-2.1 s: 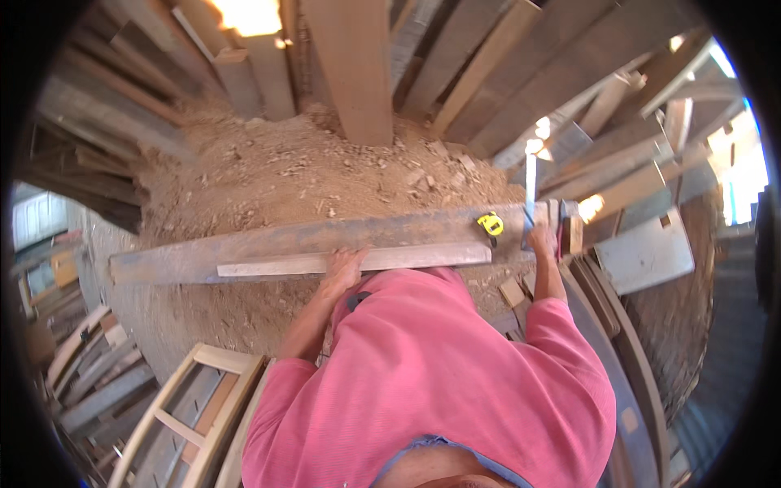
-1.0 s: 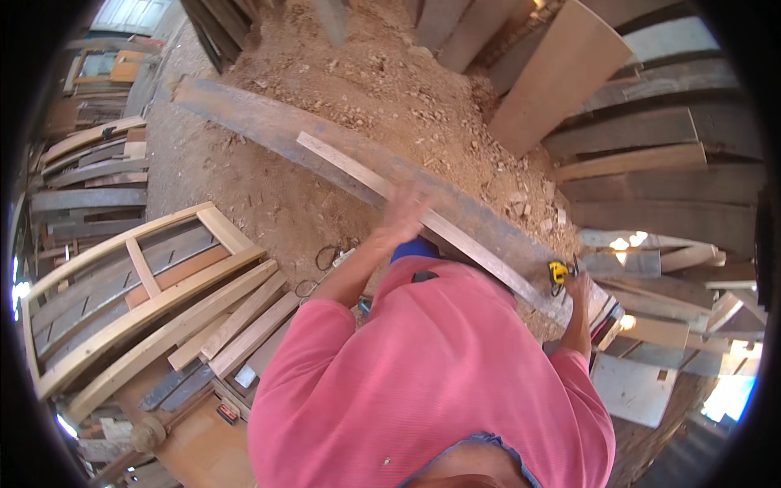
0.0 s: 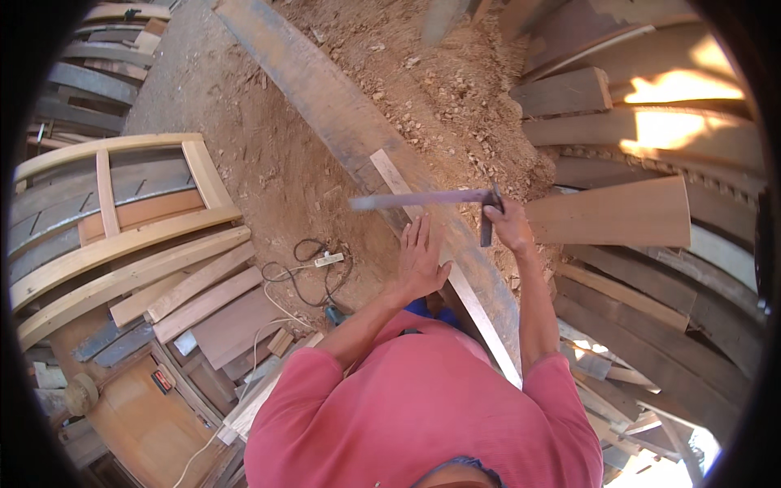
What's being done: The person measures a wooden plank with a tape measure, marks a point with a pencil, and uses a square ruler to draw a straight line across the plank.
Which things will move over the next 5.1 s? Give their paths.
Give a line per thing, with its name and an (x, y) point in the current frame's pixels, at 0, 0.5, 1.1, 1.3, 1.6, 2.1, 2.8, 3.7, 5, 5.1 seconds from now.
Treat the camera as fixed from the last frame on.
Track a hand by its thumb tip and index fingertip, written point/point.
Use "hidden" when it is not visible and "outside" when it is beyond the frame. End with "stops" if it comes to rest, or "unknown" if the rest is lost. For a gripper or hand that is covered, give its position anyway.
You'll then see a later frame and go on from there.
light wooden plank: (451, 268) (436, 244) stops
metal try square with black handle: (442, 198) (373, 201) (369, 204) stops
black pencil: (497, 199) (425, 172) (425, 173) (425, 172) (424, 172) (457, 153) (410, 160) (413, 154) (425, 180) (425, 180)
left hand: (447, 263)/(439, 223) (444, 220)/(422, 176) (445, 217)/(422, 178) unknown
right hand: (486, 208)/(488, 204) (420, 187)/(416, 185) (420, 188)/(415, 182) (419, 187)/(415, 181) (419, 188)/(414, 181) (446, 158)/(447, 160) (405, 163)/(404, 162) (404, 161)/(404, 157) (424, 191)/(419, 190) (424, 191)/(419, 190)

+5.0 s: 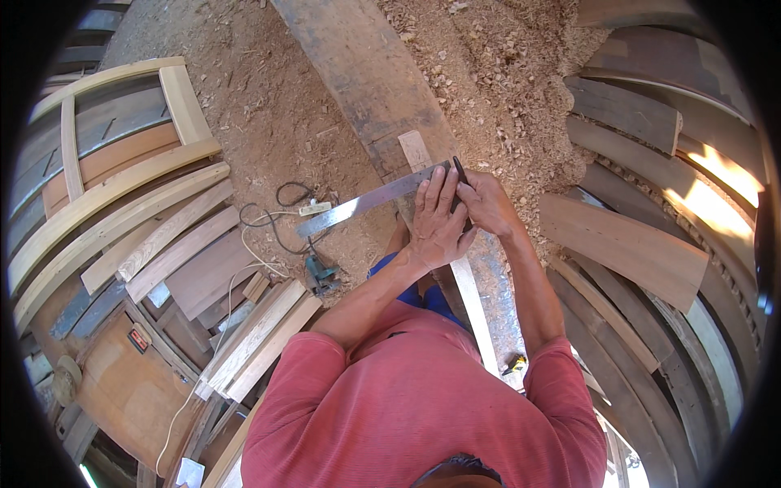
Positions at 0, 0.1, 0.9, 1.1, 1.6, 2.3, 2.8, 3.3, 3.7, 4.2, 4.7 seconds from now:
light wooden plank: (460, 264) (460, 264) (460, 264) (460, 264) (460, 264) (460, 264) (460, 264) (460, 264) (469, 259) (476, 262) (471, 251)
metal try square with black handle: (386, 194) (385, 194) (384, 195) (384, 195) (385, 196) (385, 196) (386, 196) (417, 170) (559, 203) (528, 281) (521, 281)
black pencil: (461, 173) (461, 173) (462, 155) (455, 161) (450, 161) (456, 156) (473, 147) (489, 180) (567, 236) (535, 300) (525, 290)
left hand: (471, 229)/(466, 193) (471, 229)/(466, 194) (475, 228)/(471, 193) (475, 228)/(470, 199) (476, 226)/(470, 192) (475, 228)/(470, 198) (474, 228)/(467, 199) (459, 260)/(463, 233) (467, 285)/(480, 267) (481, 265)/(507, 238) (468, 254)/(505, 251)
right hand: (459, 188)/(450, 182) (459, 188)/(450, 181) (448, 159)/(448, 156) (447, 160)/(448, 158) (440, 166)/(439, 162) (447, 159)/(447, 155) (464, 151)/(463, 146) (481, 186)/(472, 189) (550, 226)/(543, 227) (523, 293)/(512, 304) (517, 287)/(511, 294)

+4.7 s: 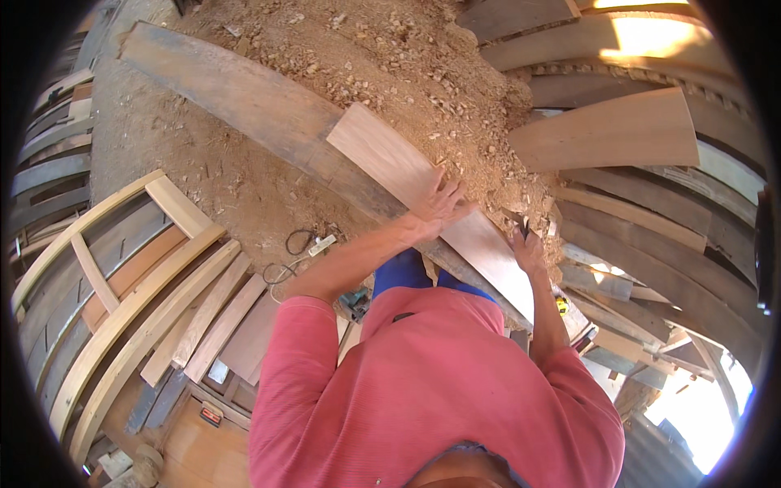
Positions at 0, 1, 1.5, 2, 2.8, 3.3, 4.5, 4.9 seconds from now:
light wooden plank: (445, 215) (429, 221) stops
metal try square with black handle: (519, 222) (393, 155) (355, 178) (355, 176) (355, 176) (355, 177) (358, 178) (354, 201)
black pencil: (526, 228) (440, 137) (400, 153) (400, 154) (401, 153) (427, 110) (385, 117) (351, 159)
left hand: (445, 219)/(475, 199) (429, 230)/(422, 196) (426, 190)/(394, 151) (423, 183)/(393, 154) (425, 183)/(393, 152) (430, 179)/(415, 151) (431, 176)/(413, 151) (425, 192)/(423, 171)
right hand: (515, 229)/(516, 239) (434, 143)/(433, 143) (402, 161)/(400, 157) (404, 157)/(398, 152) (402, 158)/(399, 153) (417, 111)/(419, 114) (380, 122)/(380, 118) (348, 165)/(346, 161)

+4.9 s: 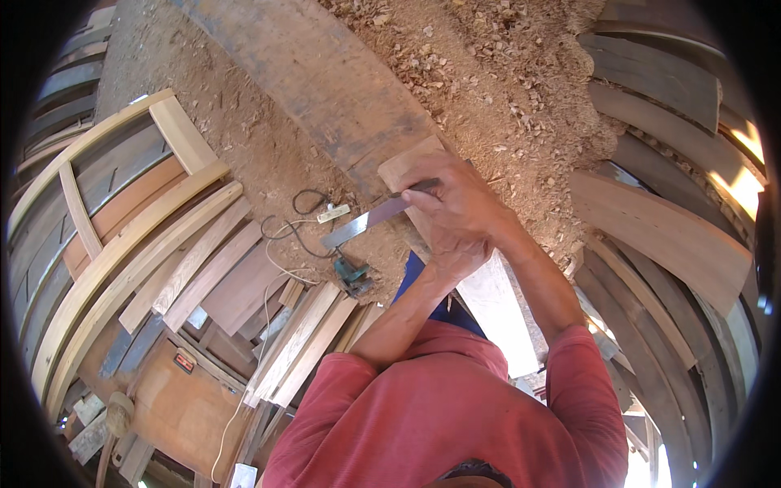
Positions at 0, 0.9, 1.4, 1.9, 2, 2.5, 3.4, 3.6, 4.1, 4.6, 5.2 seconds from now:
light wooden plank: (473, 264) (473, 264) (473, 264) (473, 264) (473, 264) (473, 264) (467, 263) (479, 260) (471, 257) (458, 254) (462, 244)
metal try square with black handle: (393, 207) (414, 199) (414, 200) (412, 202) (412, 202) (409, 202) (588, 186) (598, 267) (523, 297) (531, 281) (509, 221)
black pencil: (419, 187) (475, 175) (476, 174) (514, 162) (516, 161) (471, 175) (606, 240) (601, 268) (532, 292) (511, 292) (503, 248)
left hand: (477, 224)/(485, 203) (494, 231)/(487, 198) (494, 233)/(486, 199) (497, 232)/(491, 200) (497, 231)/(492, 200) (494, 230)/(489, 197) (478, 306)/(515, 288) (486, 287)/(518, 278) (491, 292)/(500, 281) (470, 286)/(498, 277) (455, 274)/(461, 248)
right hand: (412, 195)/(410, 185) (476, 188)/(481, 191) (475, 188)/(483, 196) (501, 165)/(502, 162) (502, 162)/(495, 160) (467, 178)/(465, 168) (601, 233)/(593, 228) (587, 261)/(579, 263) (519, 298)/(525, 296) (494, 301)/(512, 294) (489, 254)/(486, 246)

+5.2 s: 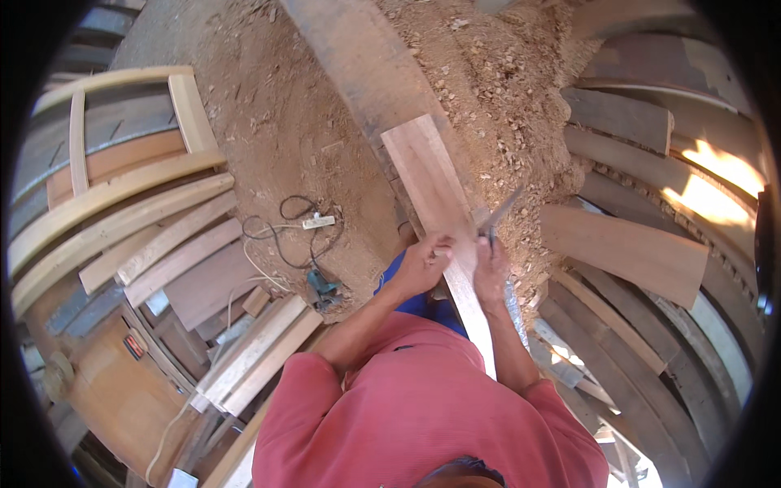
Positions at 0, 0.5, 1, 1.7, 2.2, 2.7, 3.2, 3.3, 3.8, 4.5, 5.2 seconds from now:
metal try square with black handle: (498, 216) (428, 183) (432, 162) (428, 156) stops
black pencil: (492, 239) (444, 174) (440, 154) (438, 147) (447, 139) (444, 139) (437, 137) (427, 143) (426, 143) (457, 128) (457, 127)
left hand: (449, 259)/(455, 239) (400, 201)/(406, 201) (413, 187)/(408, 197) (410, 178)/(410, 184) (409, 178)/(411, 180) (409, 177)/(411, 184) (410, 179)/(413, 186) stops
right hand: (480, 242)/(476, 239) (443, 184)/(438, 170) (447, 164)/(440, 148) (446, 155)/(440, 143) (447, 149)/(446, 135) (428, 143)/(429, 139) (423, 139)/(425, 142) (419, 143)/(421, 145) (418, 145)/(422, 144) (443, 132)/(445, 131) (450, 135)/(446, 127)

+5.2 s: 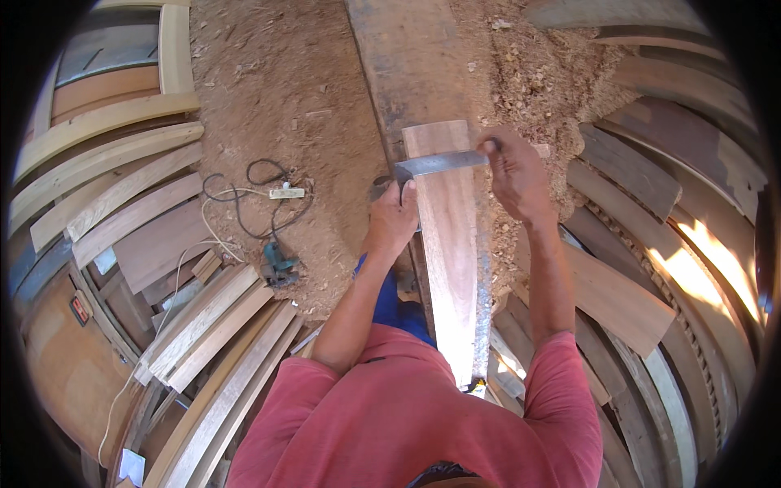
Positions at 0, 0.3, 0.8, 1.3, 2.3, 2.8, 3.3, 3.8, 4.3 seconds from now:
black pencil: (493, 145) (446, 165) (445, 167) (481, 147) (463, 151) (464, 151) (458, 152) (469, 148) (453, 156)
right hand: (482, 151)/(480, 141) (454, 176)/(451, 159) (454, 175)/(452, 159) (465, 153)/(467, 148) (454, 151)/(452, 152) (455, 151)/(453, 152) (448, 154)/(446, 154) (455, 149)/(454, 150) (443, 156)/(445, 157)

